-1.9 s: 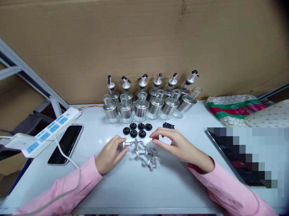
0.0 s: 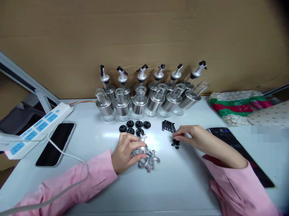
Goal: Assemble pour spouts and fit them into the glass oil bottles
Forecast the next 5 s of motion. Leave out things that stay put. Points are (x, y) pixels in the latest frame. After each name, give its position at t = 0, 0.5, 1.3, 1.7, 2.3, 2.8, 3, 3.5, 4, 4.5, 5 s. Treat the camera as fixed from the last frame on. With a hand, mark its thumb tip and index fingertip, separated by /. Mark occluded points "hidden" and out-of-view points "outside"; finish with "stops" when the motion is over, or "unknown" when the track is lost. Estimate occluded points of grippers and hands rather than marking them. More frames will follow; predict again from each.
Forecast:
silver pour spout body: (143, 143) (144, 142) (142, 141) (142, 143) (142, 143) (142, 144) (142, 145) (144, 145) (154, 131) (155, 133) (147, 131)
small black spout cap: (174, 140) (168, 136) (154, 129) (151, 134) (151, 134) (151, 136) (151, 138) (151, 138) hidden hidden hidden
black ribbed stopper: (123, 128) (123, 128) (123, 128) (123, 128) (123, 128) (123, 128) (123, 128) (123, 128) (123, 128) (123, 129) (129, 132)
left hand: (146, 155)/(145, 145) (145, 154)/(145, 145) (143, 152)/(144, 141) (144, 151)/(143, 139) (143, 150)/(142, 140) (143, 150)/(142, 141) (143, 152)/(142, 142) (147, 158)/(142, 145) (123, 133)/(125, 123) (122, 132)/(127, 126) (128, 136)/(128, 129)
right hand: (175, 137)/(173, 140) (170, 136)/(167, 139) (152, 132)/(154, 133) (151, 136)/(152, 135) (153, 136)/(151, 138) (151, 139)/(156, 135) (150, 141)/(158, 130) (151, 140)/(150, 129) (161, 127)/(161, 128) (162, 127)/(159, 124) (153, 134)/(153, 130)

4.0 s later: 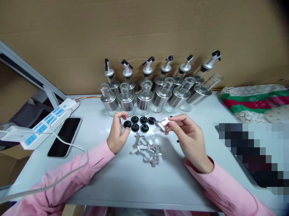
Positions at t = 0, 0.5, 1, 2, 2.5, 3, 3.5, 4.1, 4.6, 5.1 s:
silver pour spout body: (160, 126) (161, 128) (153, 126) (149, 140) (149, 144) (149, 134) (149, 137) (147, 139) (146, 141) (147, 147)
black ribbed stopper: (127, 124) (128, 124) (134, 128) (141, 140) (144, 144) (144, 135) (149, 140) (147, 143) (146, 146) (147, 152)
left hand: (128, 128)/(129, 118) (126, 127)/(131, 121) (132, 131)/(133, 124) (140, 143)/(143, 138) (143, 147)/(147, 145) (142, 140)/(146, 134) (144, 142)/(152, 134) (142, 149)/(147, 137) (143, 153)/(144, 141) (143, 158)/(142, 149)
right hand: (167, 123)/(167, 123) (168, 123)/(164, 120) (158, 130)/(158, 125) (153, 142)/(150, 142) (152, 147)/(150, 147) (153, 134)/(148, 131) (151, 142)/(147, 133) (151, 147)/(145, 137) (151, 149)/(143, 140) (154, 156)/(151, 154)

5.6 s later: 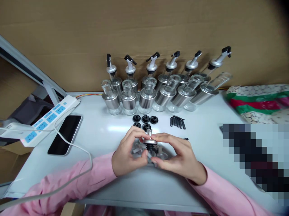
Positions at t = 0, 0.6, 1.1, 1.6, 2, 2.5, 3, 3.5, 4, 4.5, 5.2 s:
silver pour spout body: (150, 140) (151, 138) (149, 138) (149, 141) (151, 143) (152, 145) (151, 144) (152, 147) (152, 148) (154, 151) (152, 147)
black ribbed stopper: (150, 147) (149, 145) (147, 144) (143, 146) (143, 145) (144, 148) (144, 147) (144, 150) (144, 151) (145, 155) (144, 151)
black spout lever: (184, 124) (184, 124) (185, 124) (168, 141) (161, 143) (161, 143) (160, 141) (160, 143) (160, 146) (162, 146) (164, 142)
left hand: (145, 151)/(151, 140) (152, 150)/(155, 141) (150, 148)/(155, 141) (152, 153)/(152, 142) (149, 151)/(156, 141) (153, 155)/(156, 144) (153, 155)/(157, 136) (154, 157)/(157, 140) (155, 161)/(160, 144) (155, 161)/(163, 144) (153, 157)/(158, 141)
right hand: (152, 152)/(151, 142) (169, 131)/(165, 130) (189, 120)/(185, 122) (165, 133)/(169, 132) (161, 136)/(161, 136) (162, 141)/(161, 135) (161, 149)/(157, 132) (160, 151)/(158, 136) (160, 154)/(158, 140) (161, 155)/(159, 140) (161, 147)/(168, 140)

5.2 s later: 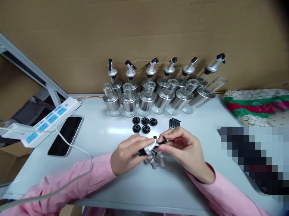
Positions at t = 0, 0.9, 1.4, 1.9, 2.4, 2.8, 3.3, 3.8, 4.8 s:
silver pour spout body: (150, 148) (152, 153) (153, 154) (153, 155) (153, 157) (154, 160) (152, 150) (151, 143) (158, 136)
black ribbed stopper: (143, 152) (144, 157) (144, 158) (144, 159) (145, 160) (146, 163) (144, 153) (143, 141) (150, 133)
black spout lever: (163, 143) (161, 149) (162, 150) (162, 152) (162, 154) (163, 156) (160, 146) (160, 145) (169, 142)
left hand: (152, 158)/(156, 142) (155, 163)/(158, 147) (155, 166)/(159, 148) (154, 167)/(160, 149) (156, 170)/(161, 151) (157, 173)/(162, 154) (153, 162)/(159, 142) (149, 149)/(152, 129) (121, 111)/(110, 102)
right hand: (159, 148)/(166, 141) (163, 160)/(160, 140) (163, 158)/(161, 143) (162, 159)/(160, 146) (163, 162)/(162, 151) (162, 164)/(162, 153) (160, 159)/(156, 139) (154, 152)/(158, 142) (163, 145)/(165, 139)

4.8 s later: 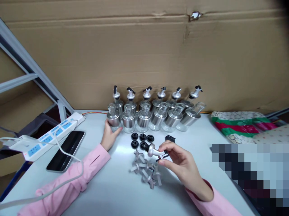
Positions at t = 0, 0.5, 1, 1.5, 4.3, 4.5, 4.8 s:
silver pour spout body: (153, 151) (162, 142) (166, 141) (166, 143) (151, 146) (131, 145) (105, 109)
black ribbed stopper: (147, 148) (157, 137) (160, 140) (164, 153) (151, 160) (126, 135) (104, 114)
black spout lever: (163, 156) (173, 147) (177, 139) (173, 140) (154, 137) (133, 132) (103, 101)
glass oil bottle with steel sleeve: (114, 119) (113, 124) (150, 199) (147, 191) hidden (130, 177) (112, 128)
left hand: (121, 127)/(112, 118) (122, 132)/(112, 123) outside/(152, 194) outside/(149, 186) unknown
right hand: (157, 159)/(159, 153) (166, 148)/(171, 145) (174, 144)/(173, 135) (183, 147)/(175, 142) (157, 166)/(158, 156) (169, 154)/(168, 141) (172, 147)/(169, 137)

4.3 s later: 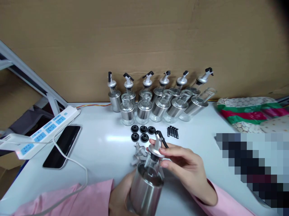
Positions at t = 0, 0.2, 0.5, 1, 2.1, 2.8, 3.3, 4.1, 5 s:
silver pour spout body: (157, 149) (129, 144) (96, 100) (106, 96) stops
black ribbed stopper: (154, 158) (124, 130) (99, 107) hidden hidden hidden hidden hidden hidden
black spout lever: (162, 139) (131, 129) (93, 91) (103, 89) stops
glass oil bottle with steel sleeve: hidden (131, 177) (109, 122) (111, 112) stops
silver pour spout body: (140, 149) (140, 149) (140, 149) (140, 149) (139, 149) (139, 148) (133, 141) (134, 144) (141, 156)
bunch of silver spout bodies: (150, 165) (150, 165) (150, 165) (150, 165) (150, 165) (150, 165) (149, 166) (134, 162) hidden
right hand: (161, 163)/(163, 153) (175, 150)/(173, 136) (178, 141)/(175, 130) (175, 139)/(171, 130) (148, 160)/(138, 150) (151, 166)/(138, 148) (150, 190)/(141, 152) (137, 167)/(137, 144) (164, 131)/(158, 127)

